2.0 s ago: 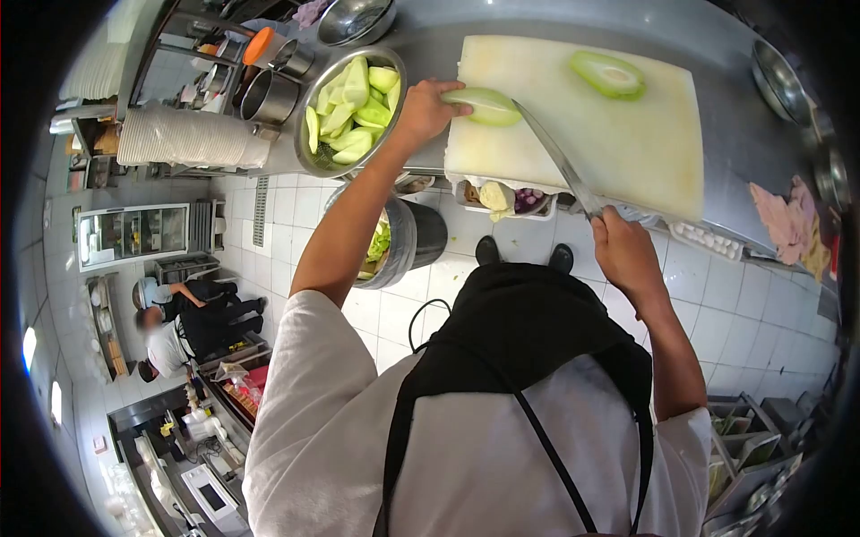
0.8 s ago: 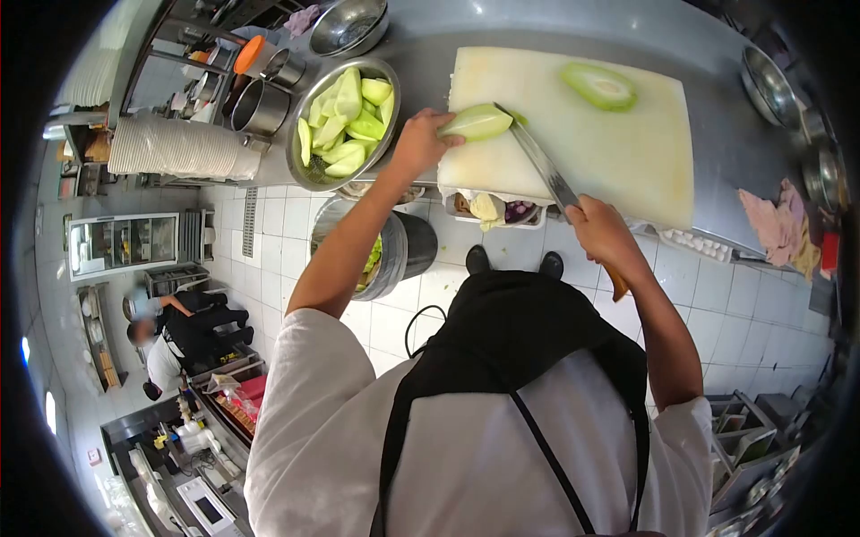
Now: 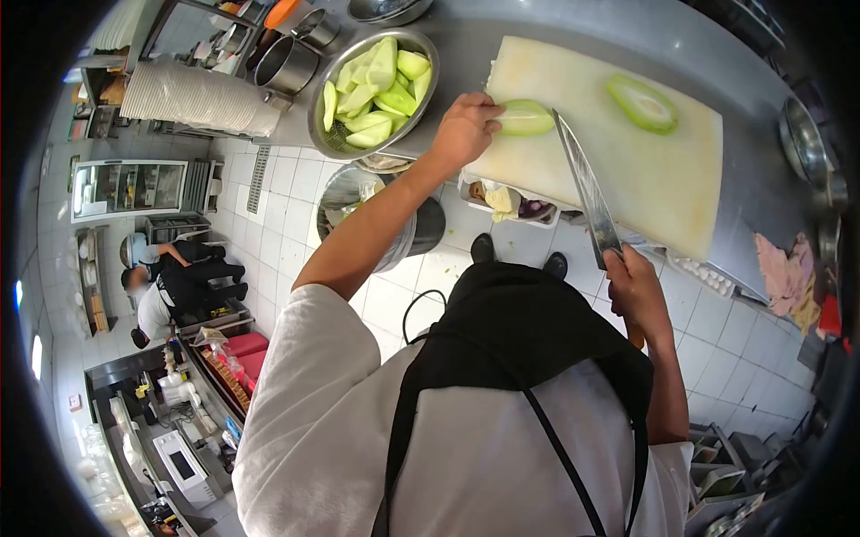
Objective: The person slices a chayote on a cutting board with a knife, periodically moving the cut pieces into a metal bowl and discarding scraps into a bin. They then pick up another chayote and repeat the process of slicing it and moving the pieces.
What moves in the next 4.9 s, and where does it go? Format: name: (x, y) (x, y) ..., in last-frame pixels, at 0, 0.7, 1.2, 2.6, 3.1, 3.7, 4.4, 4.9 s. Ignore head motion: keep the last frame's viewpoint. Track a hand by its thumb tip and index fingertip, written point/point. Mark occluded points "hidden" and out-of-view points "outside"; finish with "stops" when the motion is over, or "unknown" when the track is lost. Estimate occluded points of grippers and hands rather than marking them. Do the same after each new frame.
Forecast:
large knife with orange handle: (598, 222) (585, 206) (581, 204) (565, 201) (568, 202) (599, 204) (608, 216) (634, 233)
pale chayote core strip: hidden hidden hidden (528, 115) (522, 113) (481, 115) (355, 224) hidden
left hand: (495, 125)/(502, 110) (495, 125)/(503, 111) (497, 123)/(504, 109) (495, 127)/(500, 115) (500, 122)/(501, 106) (472, 126)/(467, 108) (365, 219)/(349, 218) (524, 144)/(518, 107)
right hand: (610, 252)/(614, 275) (590, 229)/(596, 250) (587, 224)/(588, 244) (569, 222)/(569, 240) (571, 222)/(577, 242) (603, 231)/(603, 246) (611, 235)/(612, 232) (636, 261)/(632, 273)

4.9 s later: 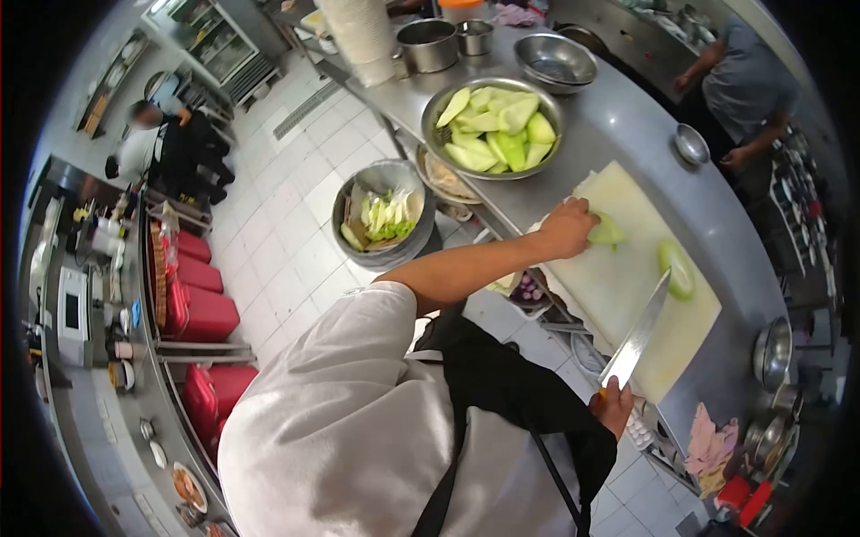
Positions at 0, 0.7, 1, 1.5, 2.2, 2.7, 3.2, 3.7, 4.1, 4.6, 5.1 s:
large knife with orange handle: (628, 356) (624, 350) (638, 368) (630, 430) (628, 366) (625, 370) (626, 352) (623, 340) (625, 347) (629, 363) (627, 324)
pale green chayote half: (599, 228) (569, 197) (542, 135) (484, 142) stops
green chayote piece: (676, 268) (676, 268) (676, 268) (671, 259) (602, 187) (588, 196) (588, 196) (588, 196) (588, 196) (611, 242) (619, 261)
left hand: (584, 249)/(597, 220) (562, 201)/(553, 180) (577, 159)/(571, 126) (667, 294)/(689, 300) (600, 182)/(595, 163) (602, 252)/(611, 251) (556, 248)/(563, 241) (434, 224)/(433, 212) (567, 231)/(574, 206) (604, 262)/(604, 227) (598, 289)/(605, 267)
right hand: (619, 376)/(611, 384) (614, 372)/(603, 381) (625, 389)/(612, 395) (618, 439)/(605, 443) (620, 384)/(608, 394) (616, 390)/(604, 398) (622, 367)/(614, 379) (623, 354)/(616, 361) (618, 366)/(612, 376) (617, 382)/(613, 388) (624, 338)/(625, 350)

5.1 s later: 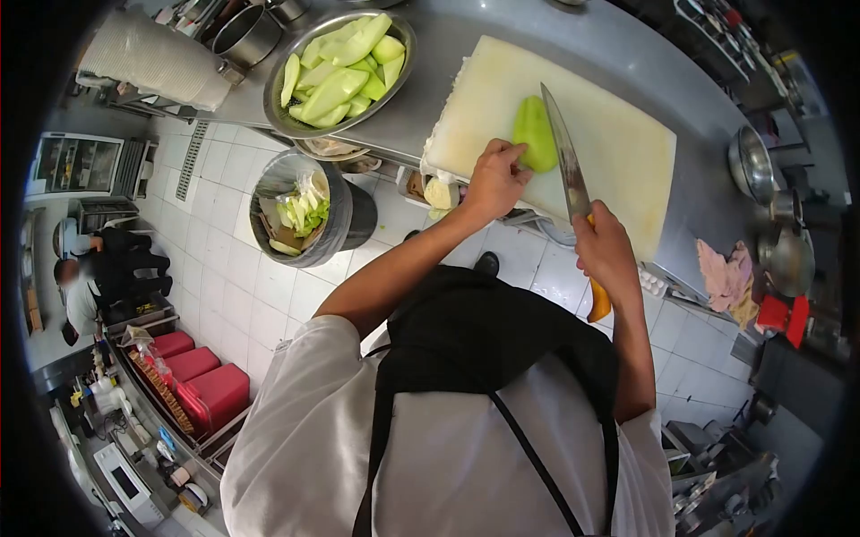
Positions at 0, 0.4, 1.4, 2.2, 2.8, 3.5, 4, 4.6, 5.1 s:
large knife with orange handle: (576, 199) (571, 183) (568, 176) (572, 188) (588, 208) (580, 218) (577, 217) (577, 203) (574, 216)
green chayote piece: (535, 134) (537, 131) (553, 134) (554, 127) (525, 119) stops
left hand: (527, 174)/(523, 147) (528, 169)/(529, 145) (615, 101)/(613, 87) (562, 152)/(561, 127) (507, 125)/(501, 103) (501, 123)/(502, 105) stops
right hand: (579, 215)/(587, 227) (575, 200)/(582, 211) (571, 210)/(574, 208) (576, 202)/(575, 210) (591, 226)/(587, 236) (582, 232)/(575, 238) (578, 227)/(574, 240) (577, 212)/(577, 229) (575, 225)/(565, 231)

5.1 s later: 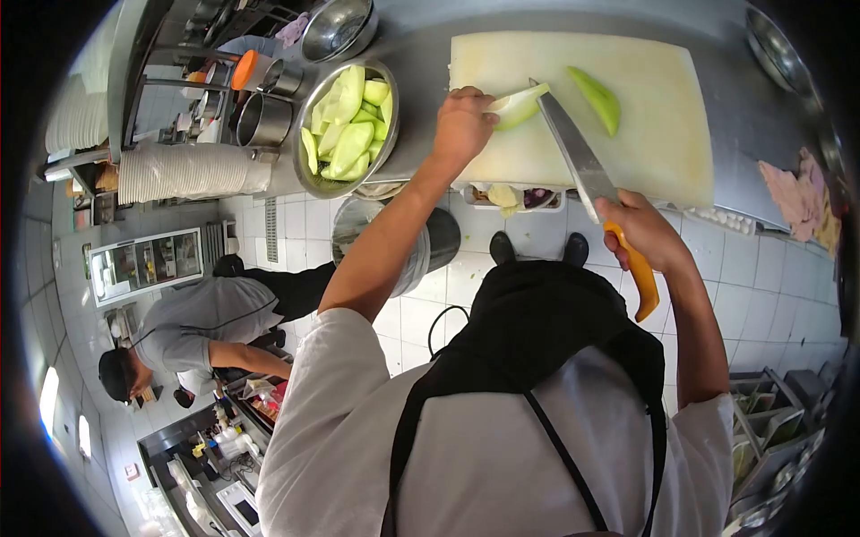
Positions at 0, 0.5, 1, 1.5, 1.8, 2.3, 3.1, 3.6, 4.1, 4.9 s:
large knife with orange handle: (597, 189) (592, 191) (596, 194) (586, 193) (583, 192) (575, 191) (564, 199) (648, 220) (625, 236) (622, 202)
green chayote piece: (516, 109) (520, 110) (518, 108) (518, 108) (517, 108) (517, 108) (504, 108) (504, 100) (520, 117) (532, 118)
left hand: (494, 118)/(494, 100) (495, 119)/(495, 101) (489, 117)/(488, 105) (489, 115)/(487, 105) (488, 115)/(486, 105) (484, 118)/(481, 111) (476, 133)/(478, 126) (492, 112)/(504, 86) (507, 125)/(515, 99) (520, 129)/(518, 107)
right hand: (598, 200)/(597, 207) (593, 203)/(592, 204) (599, 206)/(598, 213) (589, 202)/(591, 210) (585, 204)/(588, 210) (581, 204)/(582, 212) (574, 213)/(582, 230) (656, 241)/(662, 263) (634, 267)/(641, 259) (646, 255)/(646, 223)

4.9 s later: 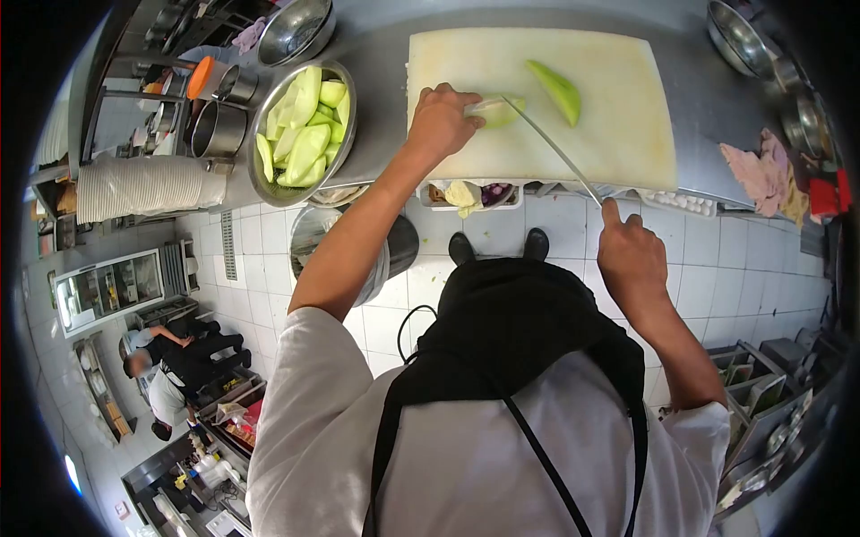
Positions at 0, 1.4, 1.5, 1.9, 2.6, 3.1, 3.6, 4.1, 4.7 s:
large knife with orange handle: (589, 189) (587, 211) (584, 209) (567, 194) (561, 192) (554, 193) (546, 194) (547, 195) (545, 188)
left hand: (481, 122)/(478, 101) (472, 117)/(475, 102) (472, 117)/(474, 103) (471, 118)/(474, 105) (464, 120)/(464, 110) (460, 120)/(462, 111) (458, 122)/(460, 115) (460, 124)/(459, 109) (454, 124)/(451, 109)
right hand: (617, 239)/(614, 208) (597, 226)/(593, 238) (594, 224)/(591, 238) (577, 211)/(575, 225) (570, 202)/(566, 214) (564, 210)/(557, 219) (551, 207)/(549, 218) stops

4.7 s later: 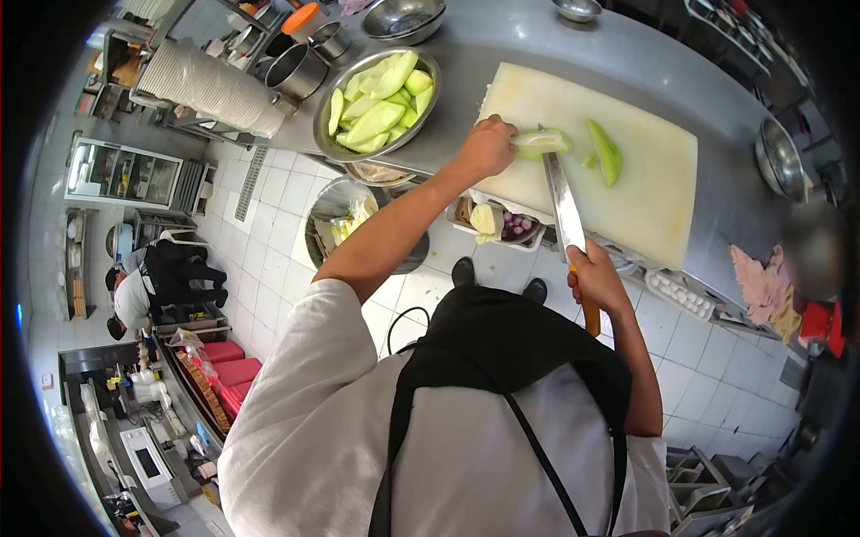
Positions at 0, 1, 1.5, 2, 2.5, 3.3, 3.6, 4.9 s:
large knife with orange handle: (570, 228) (576, 207) (597, 206) (608, 183) (650, 220) (656, 261) (648, 261) (663, 285)
green chayote piece: (540, 144) (535, 143) (535, 143) (535, 143) (535, 143) (520, 125) (496, 112) (386, 121)
pale chayote core strip: (539, 140) (516, 165) (517, 175) (328, 223) hidden hidden hidden hidden
left hand: (512, 148)/(514, 135) (522, 192)/(520, 171) (510, 212)/(518, 188) (332, 228)/(320, 223) (515, 177)/(509, 144) (517, 144)/(507, 110) (488, 121)/(476, 99) (587, 170)/(595, 160)
right hand: (570, 248)/(570, 256) (575, 223)/(575, 236) (593, 217)/(596, 228) (600, 196)/(602, 197) (645, 232)/(637, 241) (651, 279)/(643, 291) (646, 280)/(637, 290) (658, 303)/(648, 312)

